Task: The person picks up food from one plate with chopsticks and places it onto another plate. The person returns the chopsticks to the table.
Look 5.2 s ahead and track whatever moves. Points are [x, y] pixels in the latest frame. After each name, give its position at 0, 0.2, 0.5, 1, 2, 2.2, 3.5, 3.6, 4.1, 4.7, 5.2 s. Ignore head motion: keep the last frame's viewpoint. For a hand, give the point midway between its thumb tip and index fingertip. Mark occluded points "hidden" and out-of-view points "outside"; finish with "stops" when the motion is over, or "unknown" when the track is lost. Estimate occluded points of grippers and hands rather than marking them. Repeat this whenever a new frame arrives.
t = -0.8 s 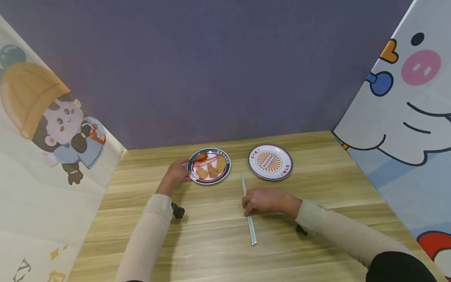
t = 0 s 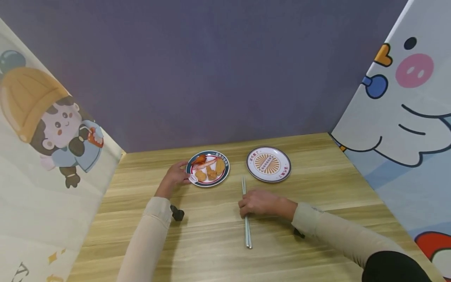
pair of pale green chopsticks: [247, 213] [246, 213] [240, 206] [242, 182] [244, 178] [244, 178] [244, 174] [244, 171] [245, 162] [237, 164] [235, 164]
right hand: [247, 218] [246, 216] [240, 208] [243, 183] [243, 181] [243, 182] [239, 173] [238, 169] [238, 157] [234, 156] [234, 157]

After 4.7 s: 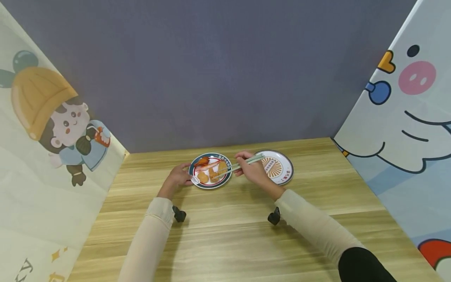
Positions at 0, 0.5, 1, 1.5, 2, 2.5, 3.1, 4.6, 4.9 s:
pair of pale green chopsticks: [240, 166] [237, 166] [239, 166] [241, 165] [247, 162] [257, 160] [270, 158] [293, 158] [288, 159]
golden chicken nugget: [214, 175] [214, 175] [214, 176] [214, 175] [217, 169] [226, 169] [239, 165] [262, 169] [262, 169]
right hand: [237, 158] [237, 159] [240, 157] [243, 156] [250, 153] [261, 151] [276, 149] [297, 150] [292, 151]

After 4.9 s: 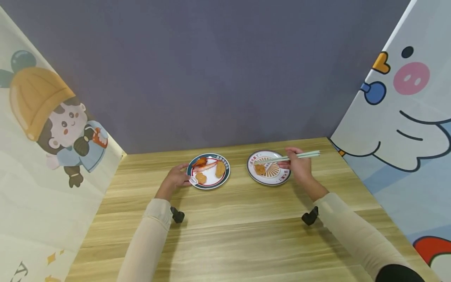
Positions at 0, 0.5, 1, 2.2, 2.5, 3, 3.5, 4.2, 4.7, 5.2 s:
pair of pale green chopsticks: [286, 159] [275, 159] [263, 162] [240, 167] [234, 169] [228, 170] [224, 172] [227, 171] [231, 170] [236, 168]
golden chicken nugget: [201, 179] [201, 179] [201, 179] [201, 179] [201, 179] [201, 179] [201, 178] [203, 177] [205, 175] [209, 172]
right hand: [290, 151] [277, 151] [266, 154] [240, 160] [234, 161] [229, 163] [223, 165] [228, 164] [232, 162] [239, 160]

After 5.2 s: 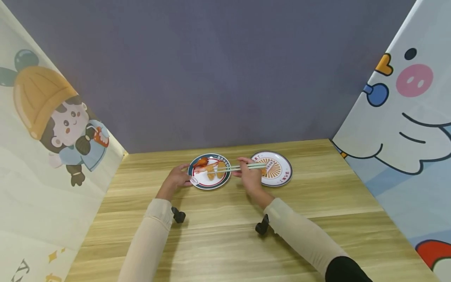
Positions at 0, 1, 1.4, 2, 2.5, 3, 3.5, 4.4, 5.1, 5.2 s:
pair of pale green chopsticks: [237, 168] [254, 163] [261, 160] [275, 158] [287, 157] [294, 157] [295, 158] [281, 158] [265, 160] [262, 161]
golden chicken nugget: [210, 172] [223, 163] [230, 161] [244, 158] [256, 157] [263, 157] stops
right hand: [241, 160] [258, 155] [267, 152] [281, 149] [292, 148] [299, 150] [301, 150] [286, 149] [268, 152] [266, 153]

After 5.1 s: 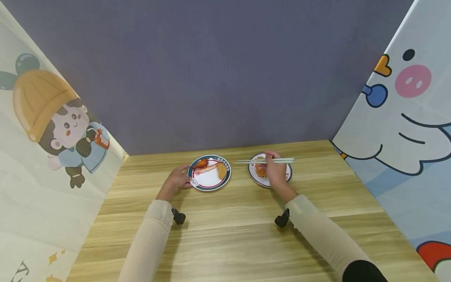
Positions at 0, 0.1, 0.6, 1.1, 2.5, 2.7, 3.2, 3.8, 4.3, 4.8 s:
pair of pale green chopsticks: [265, 161] [262, 162] [252, 166] [248, 168] [243, 168] [242, 168] [240, 169] [243, 167] [248, 166] [252, 166]
right hand: [268, 154] [265, 154] [255, 159] [251, 160] [248, 161] [248, 161] [242, 162] [248, 159] [253, 159] [257, 158]

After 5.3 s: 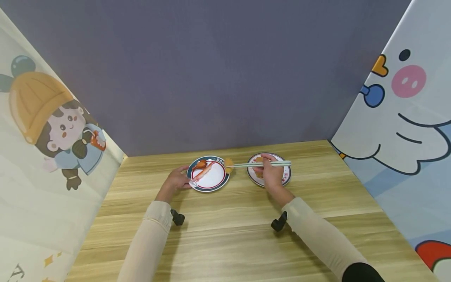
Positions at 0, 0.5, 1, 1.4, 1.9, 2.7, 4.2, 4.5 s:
pair of pale green chopsticks: [259, 164] [269, 162] [281, 162] [290, 162] [299, 164] [299, 163] [261, 163] [254, 165]
golden chicken nugget: [228, 165] [238, 162] [250, 159] [257, 159] [266, 160] [272, 167] hidden hidden
right hand: [264, 157] [276, 155] [289, 154] [298, 154] [307, 156] [304, 158] [266, 158] [256, 160]

